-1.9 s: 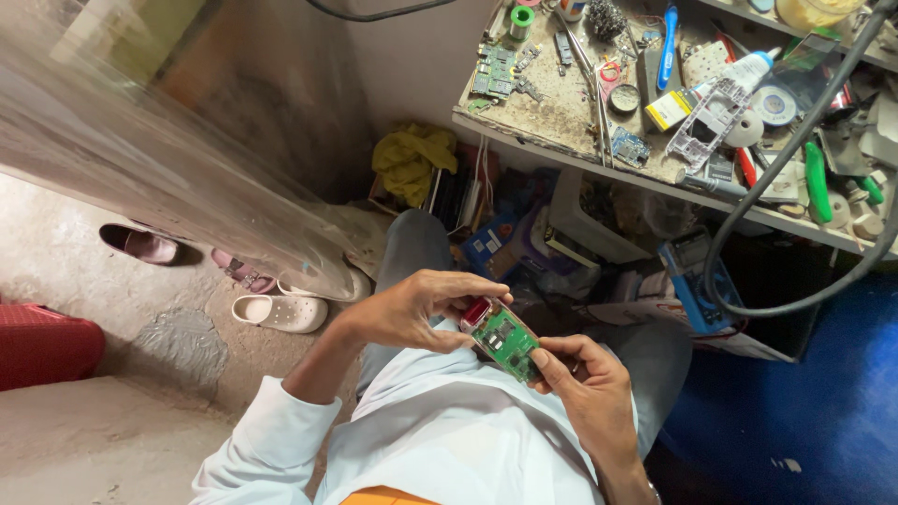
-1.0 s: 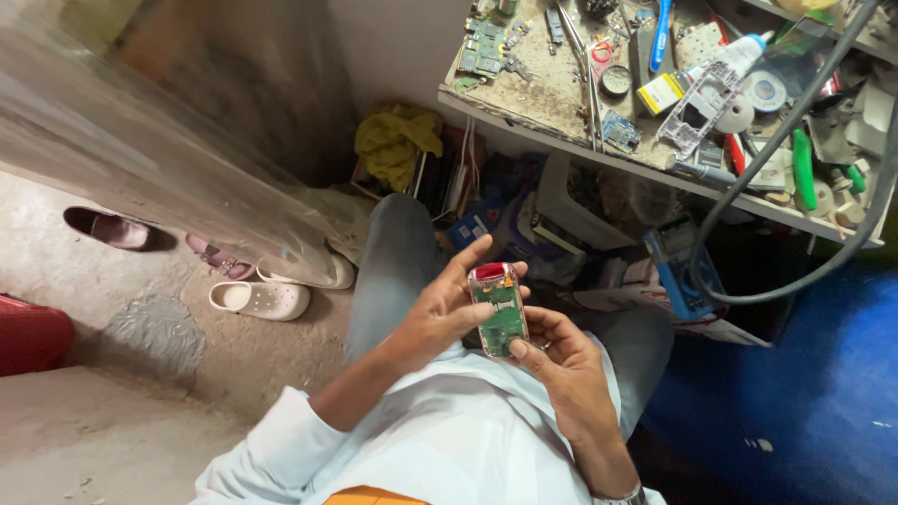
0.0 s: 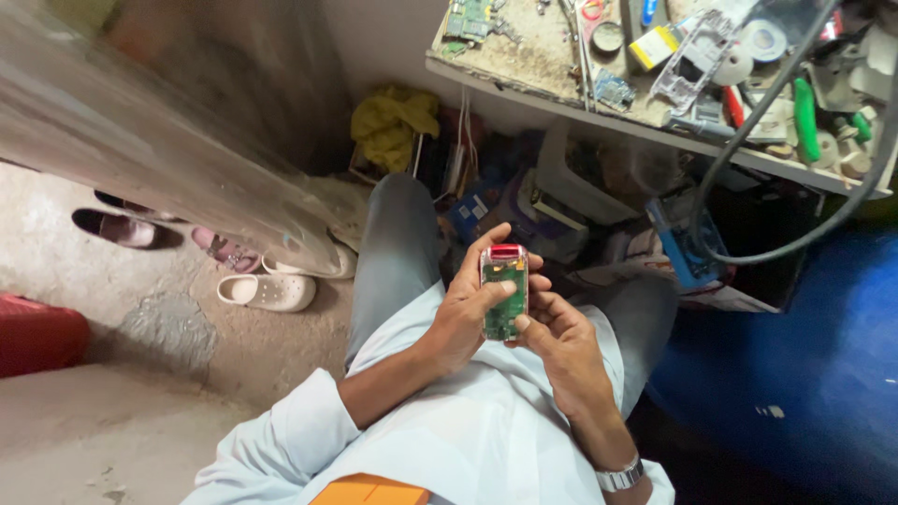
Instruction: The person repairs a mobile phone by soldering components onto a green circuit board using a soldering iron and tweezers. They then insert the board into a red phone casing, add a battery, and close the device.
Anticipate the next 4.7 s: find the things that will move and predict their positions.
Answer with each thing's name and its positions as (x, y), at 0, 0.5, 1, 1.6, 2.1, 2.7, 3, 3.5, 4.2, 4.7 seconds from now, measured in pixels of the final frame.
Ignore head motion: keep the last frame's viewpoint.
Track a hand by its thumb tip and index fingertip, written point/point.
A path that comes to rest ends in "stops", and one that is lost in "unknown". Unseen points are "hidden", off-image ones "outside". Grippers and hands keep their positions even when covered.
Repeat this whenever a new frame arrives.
red phone with green circuit board: (504, 292) (511, 306) (508, 301) (501, 272) (501, 264) stops
left hand: (507, 286)/(505, 225) (514, 298)/(519, 242) (510, 296)/(519, 252) (490, 247)/(506, 212) (486, 238)/(508, 208) (493, 257)/(500, 200) (494, 258)/(499, 200) (499, 254)/(499, 201) stops
right hand: (520, 318)/(514, 297) (527, 315)/(518, 298) (528, 302)/(518, 289) (510, 322)/(507, 293) (507, 311)/(505, 293) (507, 308)/(508, 292) (505, 309)/(508, 293) (507, 309)/(508, 292) (502, 313)/(499, 291) (506, 305)/(526, 287)

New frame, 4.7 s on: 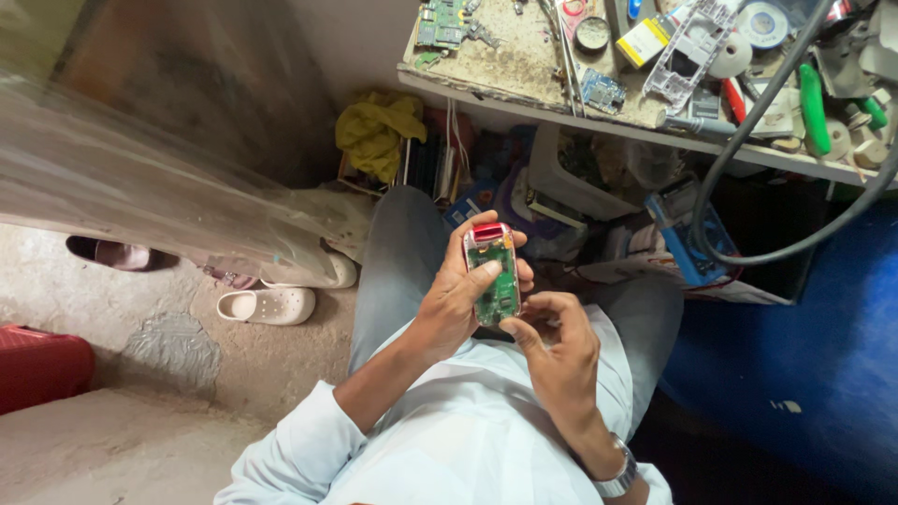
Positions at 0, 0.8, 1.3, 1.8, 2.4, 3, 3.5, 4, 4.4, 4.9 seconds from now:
red phone with green circuit board: (492, 275) (505, 266) (509, 271) (504, 269) (507, 276) (494, 287) (476, 291) (490, 293) stops
metal tweezers: (571, 69) (571, 69) (571, 69) (571, 69) (571, 69) (571, 69) (565, 40) (585, 235) (579, 244) (580, 244)
left hand: (494, 264)/(493, 214) (506, 304)/(507, 285) (508, 305)/(509, 286) (504, 304)/(505, 286) (507, 309)/(506, 294) (496, 279)/(505, 259) (478, 283)/(487, 262) (491, 286)/(498, 261) (495, 292)/(501, 266) (497, 292)/(505, 265)
right hand: (505, 321)/(525, 300) (534, 306)/(521, 291) (527, 311)/(521, 294) (538, 320)/(521, 293) (530, 314)/(520, 301) (573, 260)/(579, 239) (570, 57)/(586, 61) (570, 239)/(573, 222) (558, 250)/(563, 235) (561, 250)/(564, 238)

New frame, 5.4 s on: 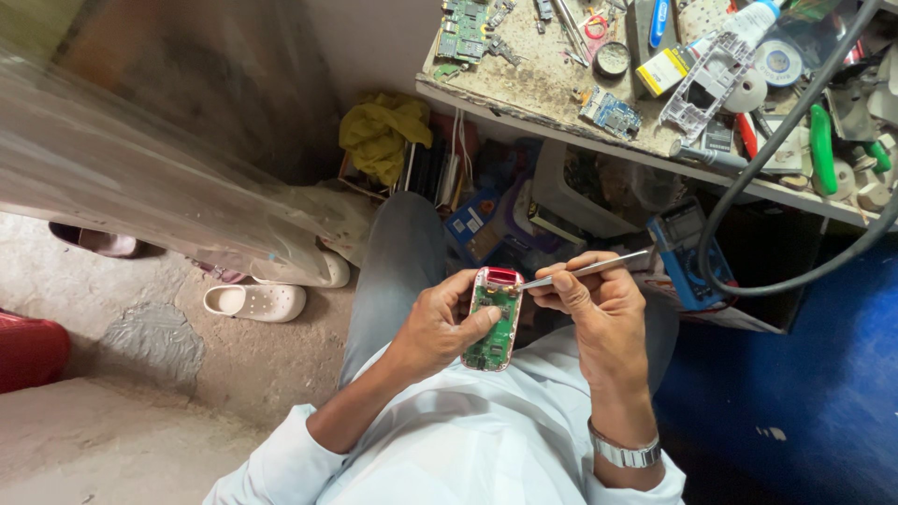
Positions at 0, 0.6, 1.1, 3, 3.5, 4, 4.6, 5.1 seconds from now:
red phone with green circuit board: (492, 318) (488, 320) (488, 316) (448, 286) (438, 269) (427, 250) (427, 263) (430, 267)
metal tweezers: (584, 269) (576, 264) (573, 266) (527, 61) stops
white plastic phone frame: (707, 86) (707, 86) (707, 86) hidden hidden hidden (508, 240) (460, 282)
left hand: (496, 312)/(506, 285) (491, 309)/(503, 287) (489, 308)/(495, 271) (458, 265)/(452, 251) unknown
right hand: (563, 275)/(567, 265) (558, 271)/(561, 260) (553, 274)/(555, 263) (676, 12)/(699, 8) unknown

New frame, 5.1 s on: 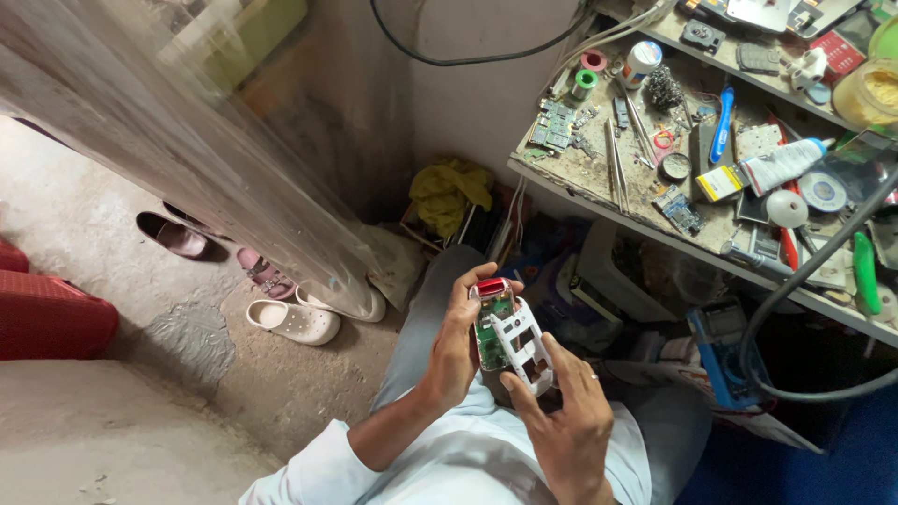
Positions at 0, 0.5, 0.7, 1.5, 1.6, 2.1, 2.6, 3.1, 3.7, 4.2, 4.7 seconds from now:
white plastic phone frame: (523, 346) (519, 339) (527, 343) (528, 347) (529, 347) (509, 336) (505, 339) (504, 344) (497, 334) (495, 332) (510, 325)
left hand: (471, 300)/(495, 268) (482, 309)/(491, 269) (478, 296)/(485, 275) (485, 302)/(493, 272) (477, 300)/(492, 272) (469, 301)/(487, 265) (494, 321)/(496, 279) (496, 326)/(494, 286) (487, 314)/(487, 274) (484, 310)/(486, 269) (504, 337)/(500, 289)
right hand: (506, 377)/(551, 335) (499, 366)/(547, 330) (510, 366)/(558, 333) (511, 372)/(557, 336) (511, 371)/(558, 336) (489, 363)/(535, 323) (485, 367)/(528, 322) (486, 374)/(527, 327) (491, 373)/(528, 323) (521, 362)/(508, 348) (533, 357)/(518, 343)

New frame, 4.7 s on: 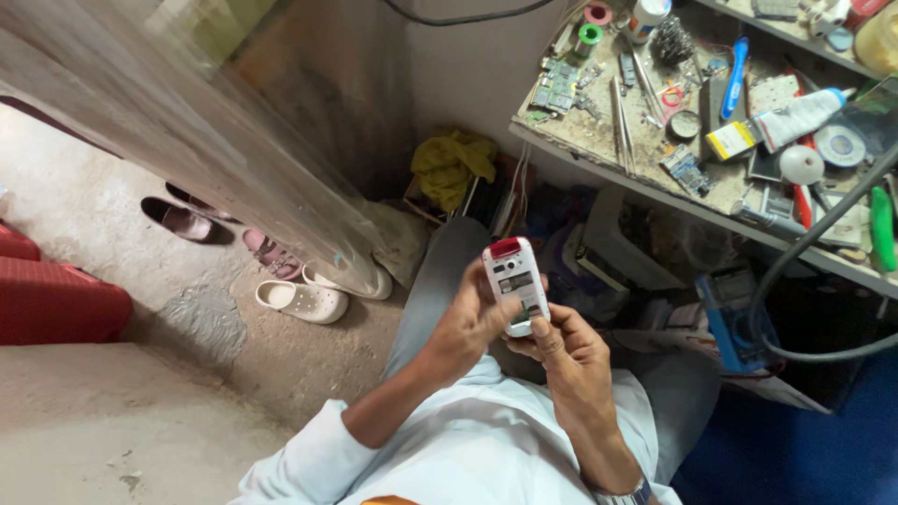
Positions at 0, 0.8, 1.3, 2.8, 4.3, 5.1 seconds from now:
red phone with green circuit board: (515, 286) (508, 283) (511, 320) (464, 324) (455, 328) (453, 331)
white plastic phone frame: (516, 290) (507, 287) (506, 326) (466, 330) (456, 333) (452, 332)
left hand: (510, 303)/(505, 256) (516, 317)/(517, 292) (519, 325)/(523, 296) (464, 312)/(464, 301) (470, 347)/(465, 315) (469, 336)/(461, 298)
right hand: (540, 322)/(525, 310) (530, 325)/(528, 301) (520, 332)/(527, 307) (473, 318)/(464, 309) (465, 317)/(457, 316) (467, 328)/(461, 317)

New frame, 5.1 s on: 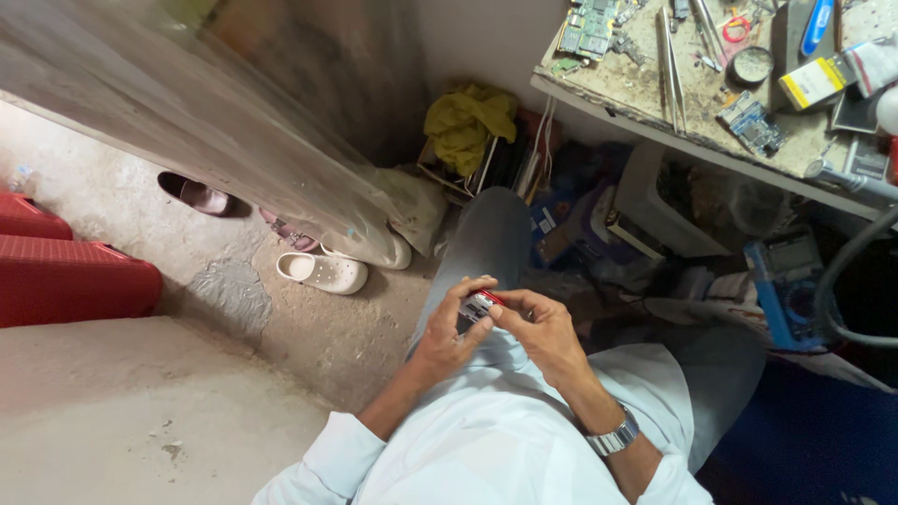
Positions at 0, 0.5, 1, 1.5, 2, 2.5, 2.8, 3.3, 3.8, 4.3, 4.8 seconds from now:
red phone with green circuit board: (476, 310) (480, 309) (480, 307) (491, 348) (506, 354) (509, 354) (510, 356) (509, 365) (509, 378) (511, 377) (530, 321)
white plastic phone frame: (474, 311) (480, 323) (485, 334) (491, 346) (506, 354) (509, 358) (508, 361) (509, 370) (508, 383) (509, 378) (531, 326)
left hand: (493, 315)/(483, 275) (483, 299)/(494, 291) (481, 296)/(490, 285) (500, 335)/(502, 305) (507, 364)/(514, 332) (502, 368)/(515, 335) (507, 364)/(516, 334) (504, 372)/(512, 337) (510, 373)/(508, 354) (516, 367)/(509, 331) (511, 310)/(513, 283)
right hand: (490, 307)/(484, 294) (485, 312)/(480, 300) (481, 309)/(477, 298) (508, 327)/(513, 309) (519, 355)/(526, 345) (519, 361)/(527, 349) (521, 360)/(528, 351) (534, 365)/(536, 348) (535, 376)/(524, 363) (532, 371)/(524, 352) (540, 358)/(533, 335)

